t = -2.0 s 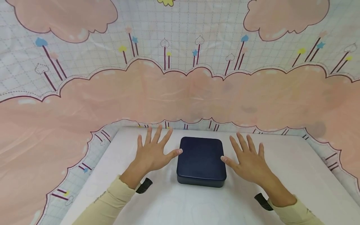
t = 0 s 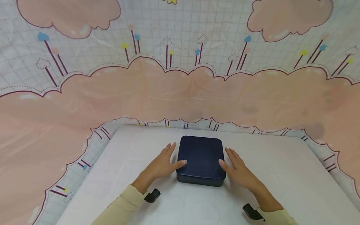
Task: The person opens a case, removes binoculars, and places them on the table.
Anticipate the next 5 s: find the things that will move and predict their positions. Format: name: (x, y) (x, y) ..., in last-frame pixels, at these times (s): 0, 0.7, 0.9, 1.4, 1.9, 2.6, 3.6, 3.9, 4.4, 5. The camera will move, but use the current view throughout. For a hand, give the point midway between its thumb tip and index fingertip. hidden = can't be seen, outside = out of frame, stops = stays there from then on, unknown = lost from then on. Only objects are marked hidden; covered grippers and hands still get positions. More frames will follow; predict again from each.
dark blue square lid: (201, 156) (201, 156) (201, 156) (201, 158) (201, 158) (202, 157) (187, 153) (181, 152) (171, 151) (157, 150)
left hand: (177, 152) (174, 152) (175, 154) (177, 158) (176, 160) (177, 157) (162, 156) (155, 155) (145, 153) (131, 153)
right hand: (219, 153) (220, 154) (219, 156) (217, 160) (217, 161) (219, 161) (205, 156) (199, 155) (189, 154) (176, 153)

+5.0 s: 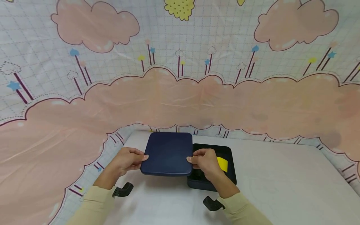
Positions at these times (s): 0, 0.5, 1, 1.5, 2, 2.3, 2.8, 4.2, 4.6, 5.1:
dark blue square lid: (168, 153) (159, 152) (153, 151) (148, 153) (146, 156) (146, 158) (145, 160) (145, 163) stops
left hand: (144, 156) (136, 154) (130, 154) (125, 157) (124, 159) (124, 161) (124, 164) (122, 166) (120, 167) (126, 160)
right hand: (186, 156) (177, 154) (170, 155) (163, 157) (161, 160) (160, 162) (159, 165) (160, 167) (162, 166) (165, 160)

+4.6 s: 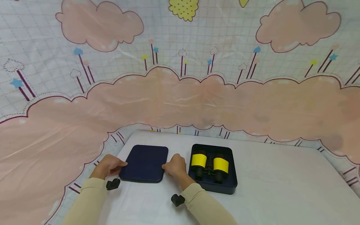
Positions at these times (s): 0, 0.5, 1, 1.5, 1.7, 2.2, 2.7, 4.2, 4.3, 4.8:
left hand: (121, 165) (127, 159) (152, 155) (174, 156) (179, 157) (185, 160) (188, 164) stops
right hand: (163, 165) (166, 159) (180, 154) (197, 156) (202, 157) (208, 160) (206, 161) (202, 163) stops

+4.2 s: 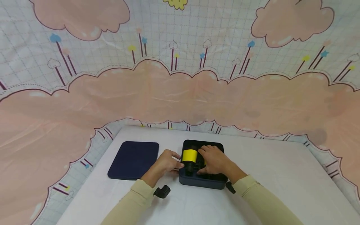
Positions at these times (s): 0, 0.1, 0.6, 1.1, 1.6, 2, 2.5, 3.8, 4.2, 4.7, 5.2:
yellow and black binoculars: (201, 161) (201, 160) (201, 159) (204, 157) (208, 154) (212, 153) (215, 149) (223, 146) (227, 145) (234, 146) (239, 146)
right hand: (193, 161) (193, 161) (194, 160) (197, 157) (201, 154) (205, 153) (207, 149) (216, 145) (220, 144) (226, 145) (231, 146)

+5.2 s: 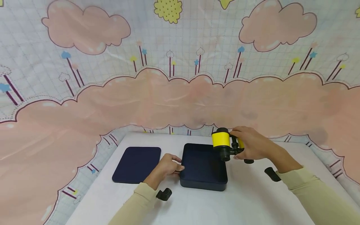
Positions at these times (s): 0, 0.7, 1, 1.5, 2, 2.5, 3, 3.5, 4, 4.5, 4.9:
yellow and black binoculars: (234, 144) (239, 143) (242, 143) (246, 143) (253, 143) (259, 142) (263, 143) (266, 145) (267, 148) (267, 151) (267, 152)
right hand: (227, 145) (233, 144) (236, 144) (240, 144) (245, 144) (252, 144) (255, 144) (258, 146) (259, 149) (259, 152) (259, 154)

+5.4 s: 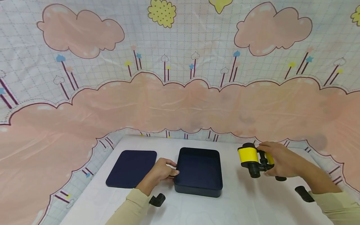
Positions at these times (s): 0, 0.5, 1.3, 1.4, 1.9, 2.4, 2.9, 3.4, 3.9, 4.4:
yellow and black binoculars: (263, 160) (263, 162) (262, 165) (262, 165) (261, 168) (261, 168) (260, 171) (260, 172) stops
right hand: (255, 161) (255, 163) (254, 166) (254, 166) (254, 168) (254, 169) (253, 171) (252, 173) (252, 175) (252, 177)

